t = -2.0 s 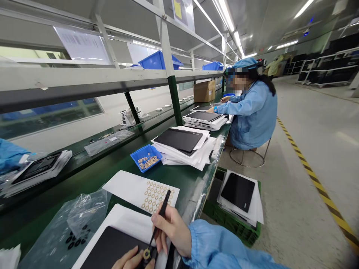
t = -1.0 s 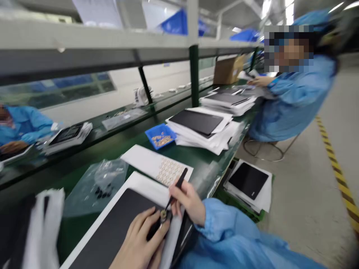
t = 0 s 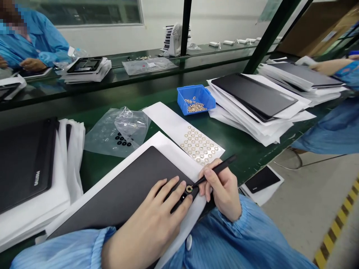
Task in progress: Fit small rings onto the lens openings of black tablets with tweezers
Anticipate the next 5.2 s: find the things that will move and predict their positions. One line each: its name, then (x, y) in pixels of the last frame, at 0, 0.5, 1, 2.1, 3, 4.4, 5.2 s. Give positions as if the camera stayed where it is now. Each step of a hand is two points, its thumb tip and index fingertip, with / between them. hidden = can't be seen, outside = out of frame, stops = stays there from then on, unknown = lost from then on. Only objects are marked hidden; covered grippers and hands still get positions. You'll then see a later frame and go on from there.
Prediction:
black tweezers: (214, 171) (215, 173) (221, 176) (228, 189) (197, 73) (125, 124) (128, 127)
left hand: (178, 209)/(192, 198) (179, 211)/(191, 198) (176, 208)/(193, 195) (179, 201)/(185, 185) (185, 209)/(185, 187) (126, 136)/(130, 138) (131, 138)/(133, 141)
right hand: (205, 167)/(205, 176) (206, 168)/(205, 177) (206, 173)/(207, 182) (209, 187)/(208, 191) (188, 75)/(191, 79) (133, 133)/(125, 132) (128, 133)/(132, 139)

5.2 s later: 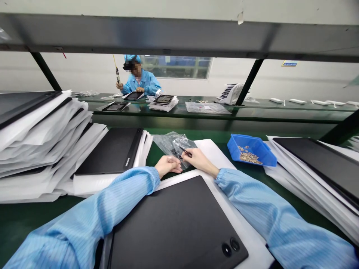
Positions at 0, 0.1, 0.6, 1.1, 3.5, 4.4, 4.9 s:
black tweezers: (185, 151) (189, 146) (239, 211) (243, 228) (274, 174) (263, 176) (294, 247)
gold adhesive ring: hidden hidden hidden hidden hidden (236, 183) (254, 245)
small black lens ring: hidden (183, 154) (230, 230) (234, 242) hidden hidden hidden
left hand: (182, 160)/(182, 162) (182, 162)/(181, 165) (193, 190)/(178, 194) (218, 233)/(199, 239) (181, 141)/(177, 137) (232, 190)/(231, 191) (232, 267)/(244, 256)
right hand: (183, 155)/(184, 161) (184, 153)/(186, 158) (231, 222)/(232, 230) (240, 242)/(246, 251) (264, 158)/(261, 185) (248, 166)/(253, 177) (287, 230)/(278, 243)

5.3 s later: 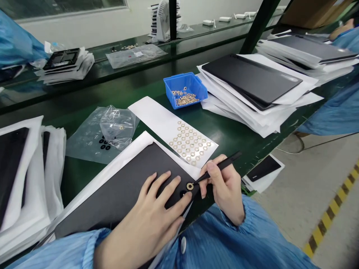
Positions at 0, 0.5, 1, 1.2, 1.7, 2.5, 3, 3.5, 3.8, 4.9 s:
black tweezers: (218, 167) (219, 168) (227, 177) (229, 177) (229, 182) (185, 66) (113, 129) (104, 119) (113, 118) (99, 138)
left hand: (178, 211)/(191, 195) (175, 208)/(191, 196) (175, 209)/(191, 189) (180, 209)/(193, 189) (188, 208)/(190, 187) (190, 217)/(183, 192) (179, 205)/(175, 189) (103, 145)/(107, 157) (100, 140)/(106, 142) (105, 140)/(109, 142)
right hand: (209, 162)/(209, 173) (209, 163)/(210, 173) (210, 172)/(210, 182) (216, 172)/(215, 179) (212, 175)/(211, 183) (172, 69)/(177, 65) (113, 138)/(116, 133) (100, 132)/(106, 136) (119, 131)/(122, 134) (107, 143)/(108, 145)

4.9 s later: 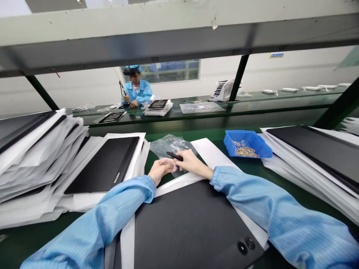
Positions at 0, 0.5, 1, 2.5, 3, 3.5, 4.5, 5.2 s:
black tweezers: (175, 156) (213, 163) (275, 230) (293, 232) (292, 232) (292, 227) (174, 141) (214, 170)
small black lens ring: hidden (201, 175) (248, 244) (251, 241) (250, 240) (253, 244) stops
left hand: (174, 159)/(175, 161) (172, 171)/(163, 179) (236, 252)/(245, 251) (224, 246)/(252, 251) (225, 243)/(251, 249) (226, 247)/(249, 255) (221, 244)/(231, 233) (185, 185)/(185, 181)
right hand: (176, 162)/(179, 164) (204, 175)/(208, 178) (251, 241)/(259, 248) (273, 226)/(271, 232) (270, 226)/(270, 234) (275, 221)/(278, 235) (169, 149)/(172, 150) (207, 173)/(212, 179)

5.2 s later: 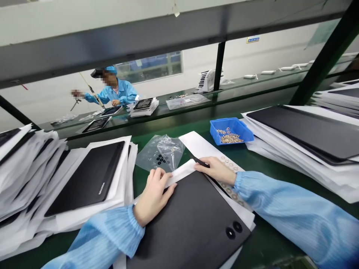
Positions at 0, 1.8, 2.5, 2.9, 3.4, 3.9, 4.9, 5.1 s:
black tweezers: (200, 162) (249, 153) (237, 150) (254, 200) (250, 216) stops
black tablet on white foam sheet: (188, 224) (127, 164) stops
gold adhesive ring: hidden hidden (223, 163) (231, 224) (220, 231) stops
right hand: (193, 166)/(199, 171) (231, 147)/(238, 159) (223, 149)/(231, 153) (240, 193)/(242, 203) (235, 209)/(238, 224) (233, 210)/(238, 224) stops

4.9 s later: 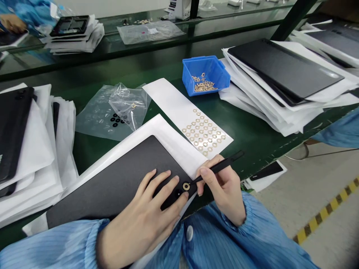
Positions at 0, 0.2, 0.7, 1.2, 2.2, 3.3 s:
black tweezers: (219, 167) (219, 167) (226, 178) (233, 183) (227, 180) (212, 46)
gold adhesive ring: (186, 186) (186, 186) (186, 184) (187, 184) (185, 186) (200, 76)
left hand: (175, 209)/(188, 195) (176, 208)/(188, 195) (183, 209)/(189, 188) (185, 205)/(189, 187) (182, 205)/(183, 188) (181, 206)/(180, 193)
right hand: (201, 166)/(205, 177) (201, 166)/(204, 177) (205, 177)/(206, 179) (208, 180)/(208, 182) (203, 179)/(205, 184) (199, 49)/(201, 47)

